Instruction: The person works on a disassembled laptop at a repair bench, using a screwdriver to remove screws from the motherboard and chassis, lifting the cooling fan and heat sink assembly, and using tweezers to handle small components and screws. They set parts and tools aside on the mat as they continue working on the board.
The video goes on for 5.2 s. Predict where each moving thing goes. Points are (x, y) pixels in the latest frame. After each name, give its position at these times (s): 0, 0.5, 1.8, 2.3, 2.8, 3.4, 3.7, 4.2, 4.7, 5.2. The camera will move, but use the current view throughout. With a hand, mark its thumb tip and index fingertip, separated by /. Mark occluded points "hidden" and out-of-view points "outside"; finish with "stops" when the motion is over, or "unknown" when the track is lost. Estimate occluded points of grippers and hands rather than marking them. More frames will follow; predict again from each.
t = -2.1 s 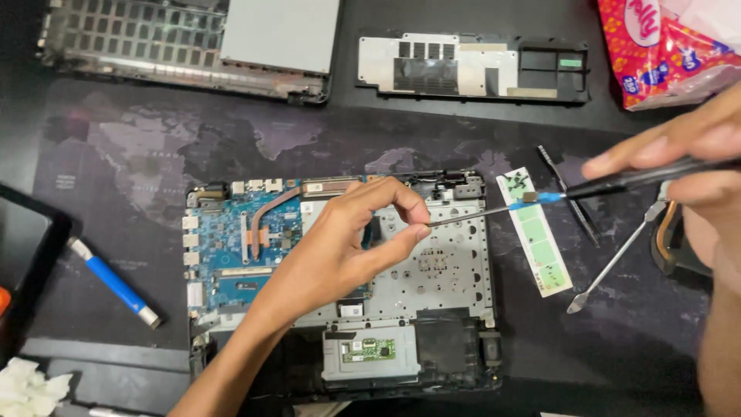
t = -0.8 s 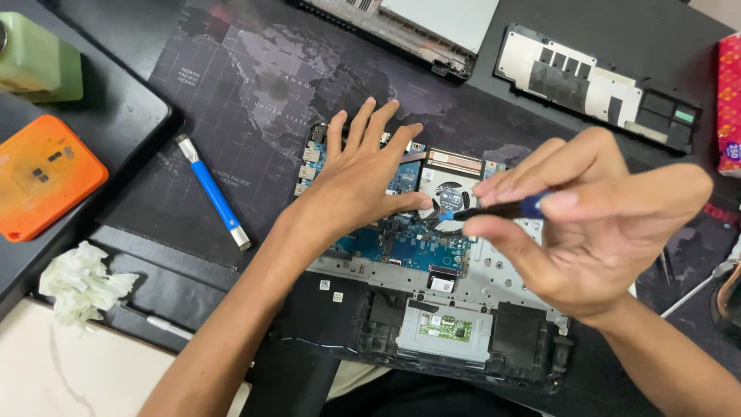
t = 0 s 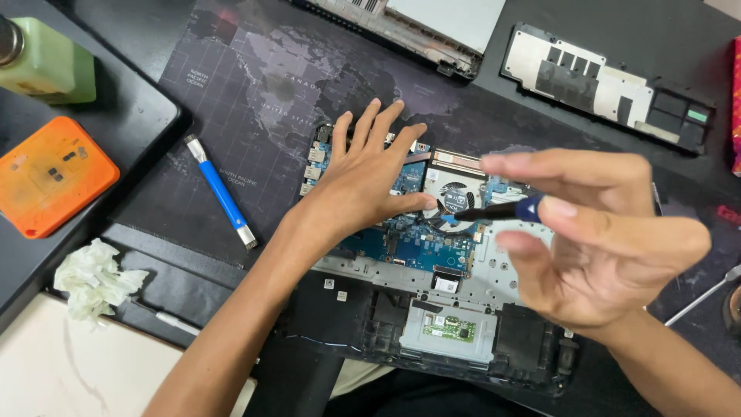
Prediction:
black screwdriver with blue tape: (472, 214) (468, 211) (512, 138) stops
dark metal tweezers: hidden hidden hidden (680, 197) (471, 215) (344, 273) (343, 268) stops
left hand: (433, 209)/(419, 126) (432, 207)/(417, 122) (527, 262)/(544, 222) (415, 215)/(424, 189) (254, 232)/(258, 223) (264, 278)/(271, 252) (266, 279)/(274, 254) (268, 280)/(278, 254) (271, 281)/(283, 256) (271, 283)/(284, 258)
right hand: (499, 234)/(550, 194) (501, 220)/(527, 187) (664, 184)/(665, 163) (670, 212)/(675, 185) (508, 268)/(477, 211) (370, 294)/(354, 261) (384, 291)/(347, 264) (386, 283)/(339, 261) (380, 287)/(341, 265) (380, 286)/(342, 263)

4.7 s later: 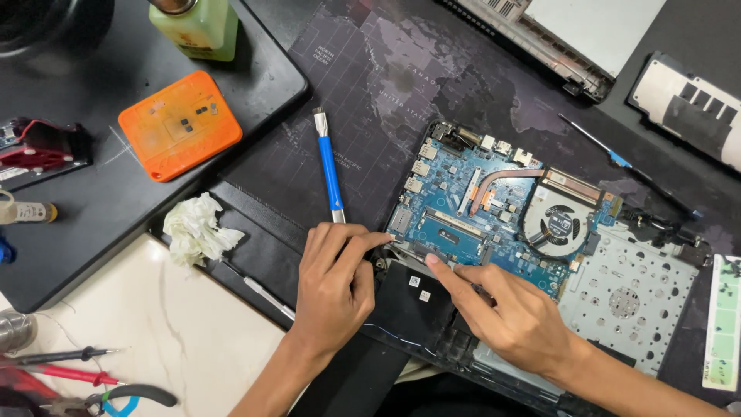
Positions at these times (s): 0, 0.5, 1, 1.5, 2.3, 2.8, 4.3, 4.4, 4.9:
left hand: (361, 258)/(382, 237) (361, 261)/(382, 240) (364, 260)/(385, 245) (363, 260)/(383, 245) (363, 261)/(382, 247) (366, 263)/(384, 245) (377, 263)/(391, 235) (377, 262)/(390, 239) (379, 265)/(382, 257)
right hand: (462, 289)/(435, 259) (462, 288)/(436, 257) (460, 289)/(438, 257) (468, 294)/(441, 263) (463, 294)/(444, 261) (465, 297)/(447, 263) (460, 296)/(440, 260) (459, 294)/(443, 259) (467, 297)/(453, 261)

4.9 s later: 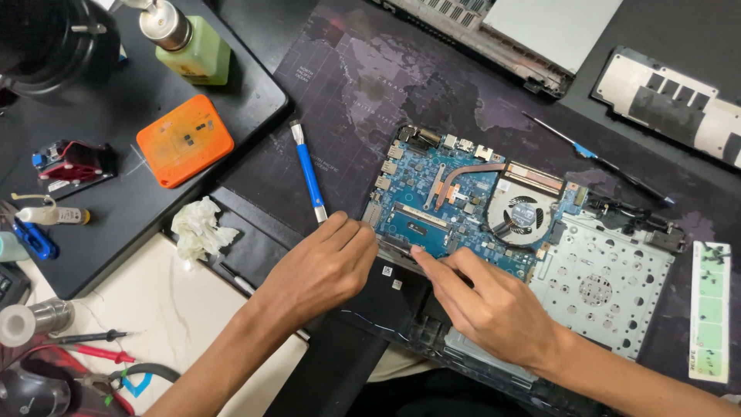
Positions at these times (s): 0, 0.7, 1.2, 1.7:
dark metal tweezers: (417, 254) (630, 273) (636, 271) (613, 209)
open laptop chassis with blue motherboard: (492, 263) (496, 262) (497, 263) (502, 288)
left hand: (353, 257)/(355, 251) (360, 240)/(363, 222) (383, 253)/(371, 231) (365, 215)/(355, 200)
right hand: (439, 286)/(420, 250) (628, 301)/(643, 291) (638, 295)/(656, 285) (628, 226)/(618, 212)

